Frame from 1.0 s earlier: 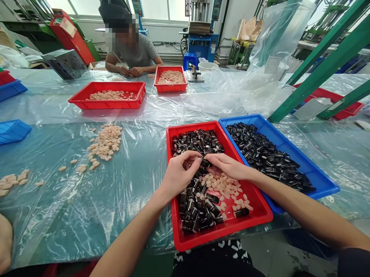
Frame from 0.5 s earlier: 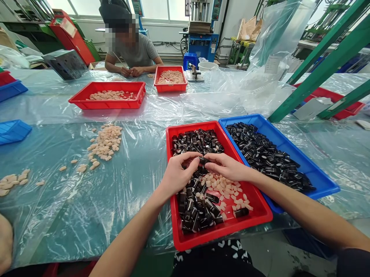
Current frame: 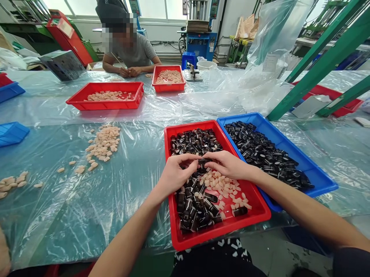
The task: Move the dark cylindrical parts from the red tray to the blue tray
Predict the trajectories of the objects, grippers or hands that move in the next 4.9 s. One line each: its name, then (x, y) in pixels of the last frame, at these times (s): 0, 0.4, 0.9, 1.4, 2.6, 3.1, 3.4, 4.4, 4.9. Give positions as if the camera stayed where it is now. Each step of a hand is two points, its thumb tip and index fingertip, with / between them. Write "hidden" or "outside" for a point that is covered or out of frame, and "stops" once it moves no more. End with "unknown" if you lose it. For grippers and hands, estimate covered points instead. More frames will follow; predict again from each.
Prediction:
left hand: (197, 163)/(202, 160) (196, 164)/(203, 160) (197, 164)/(203, 161) (197, 165)/(203, 164) (195, 171)/(201, 170) (195, 169)/(201, 166) (195, 167)/(201, 164) (194, 161)/(200, 163) (199, 165)/(204, 164)
right hand: (205, 165)/(200, 164) (204, 166)/(201, 165) (203, 169)/(201, 166) (203, 169)/(201, 167) (207, 169)/(202, 165) (206, 167)/(201, 164) (207, 166)/(201, 162) (206, 170)/(200, 167) (206, 172)/(200, 167)

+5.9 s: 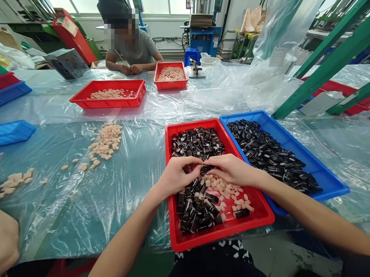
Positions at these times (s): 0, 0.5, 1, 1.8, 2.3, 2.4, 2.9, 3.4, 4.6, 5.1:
dark cylindrical part: (207, 168) (207, 169) (207, 169) (207, 172) (205, 171) (204, 171) (205, 167) (254, 128) hidden hidden
left hand: (199, 167)/(206, 166) (200, 169)/(206, 168) (200, 169)/(206, 169) (201, 172)/(205, 172) (197, 173)/(202, 173) (196, 173)/(201, 173) (195, 165)/(200, 164) (201, 171)/(206, 173) (193, 163)/(190, 150) (191, 162)/(189, 150)
right hand: (208, 172)/(201, 170) (208, 173)/(204, 174) (207, 175)/(203, 174) (207, 177)/(202, 176) (209, 171)/(202, 169) (208, 171)/(203, 169) (210, 168)/(202, 166) (247, 131)/(246, 128) (236, 137)/(234, 127) (255, 132)/(251, 122)

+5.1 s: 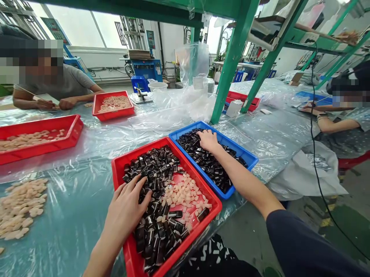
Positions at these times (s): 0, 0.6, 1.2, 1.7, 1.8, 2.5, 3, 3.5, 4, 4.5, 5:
dark cylindrical part: hidden hidden (151, 170) (153, 169) (150, 176) (151, 186) (149, 182) (152, 177) stops
left hand: (149, 190)/(146, 178) (149, 190)/(152, 183) (153, 174)/(153, 168) (145, 180)/(140, 170) (145, 180)/(139, 171) (147, 182)/(149, 174) (144, 180)/(144, 177) (145, 180)/(143, 173) (144, 180)/(145, 178) (144, 183)/(147, 180) (145, 184)/(147, 183)
right hand: (200, 141)/(196, 134) (163, 162)/(158, 164) (156, 172)/(149, 168) (157, 172)/(153, 169) (157, 176)/(152, 174) (144, 179)/(151, 186) (148, 192)/(146, 188) (154, 180)/(152, 184) (156, 179)/(151, 181) stops

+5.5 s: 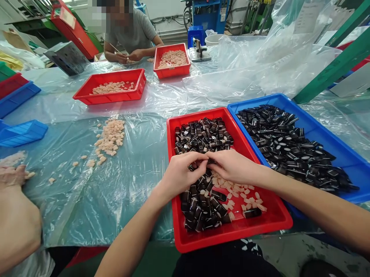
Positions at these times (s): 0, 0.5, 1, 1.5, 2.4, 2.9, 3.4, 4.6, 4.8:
dark cylindrical part: (210, 161) (207, 161) (206, 160) (205, 160) (245, 128) hidden hidden hidden hidden
left hand: (203, 162)/(208, 160) (201, 163)/(207, 160) (202, 163)/(206, 162) (198, 162)/(204, 159) (204, 162)/(209, 155) (206, 165)/(202, 164) (205, 170)/(203, 168) (201, 158)/(203, 153) (203, 159)/(205, 155)
right hand: (209, 165)/(204, 164) (208, 163)/(207, 164) (212, 162)/(211, 165) (210, 163)/(208, 168) (247, 131)/(243, 135) (213, 153)/(212, 151) (208, 165)/(207, 163) (206, 164)/(213, 164) (206, 165)/(210, 163)

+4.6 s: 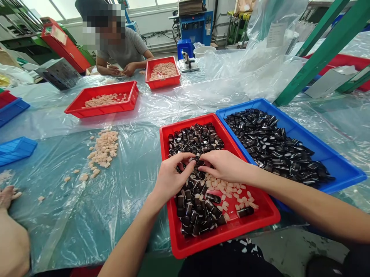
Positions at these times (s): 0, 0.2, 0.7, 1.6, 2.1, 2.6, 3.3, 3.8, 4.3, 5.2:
dark cylindrical part: (198, 162) (199, 163) (201, 166) (203, 170) (202, 171) (201, 163) (197, 164) (194, 161) (195, 160) hidden
left hand: (194, 162)/(195, 158) (195, 164)/(197, 159) (197, 168)/(200, 164) (201, 173)/(199, 171) (197, 169)/(200, 169) (196, 166)/(200, 159) (192, 166)/(196, 163) (191, 164)/(188, 160) (187, 159)/(189, 157) (204, 172)/(210, 173)
right hand: (199, 168)/(206, 168) (199, 169)/(203, 167) (200, 171)/(196, 169) (204, 176)/(203, 174) (204, 178)/(202, 174) (199, 169)/(200, 165) (196, 168)/(197, 163) (193, 163)/(194, 161) (195, 164)/(195, 161) (214, 151)/(215, 149)

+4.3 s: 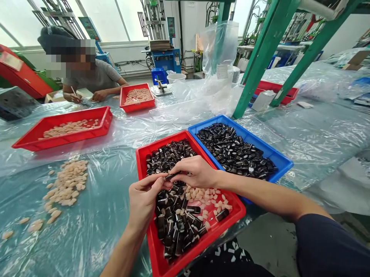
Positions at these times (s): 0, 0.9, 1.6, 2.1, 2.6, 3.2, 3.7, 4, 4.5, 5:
left hand: (164, 177)/(166, 175) (181, 186)/(187, 186) (181, 187)/(187, 187) (183, 190)/(190, 189) (183, 191)/(191, 191) (171, 180)/(175, 171) (177, 185)/(180, 174) (177, 186)/(181, 176) (177, 186)/(182, 177) (174, 183)/(180, 176)
right hand: (171, 181)/(171, 177) (191, 165)/(192, 163) (192, 167)/(191, 167) (199, 163)/(195, 163) (199, 166)/(197, 167) (185, 180)/(183, 176) (183, 185)/(179, 179) (181, 188)/(174, 183) stops

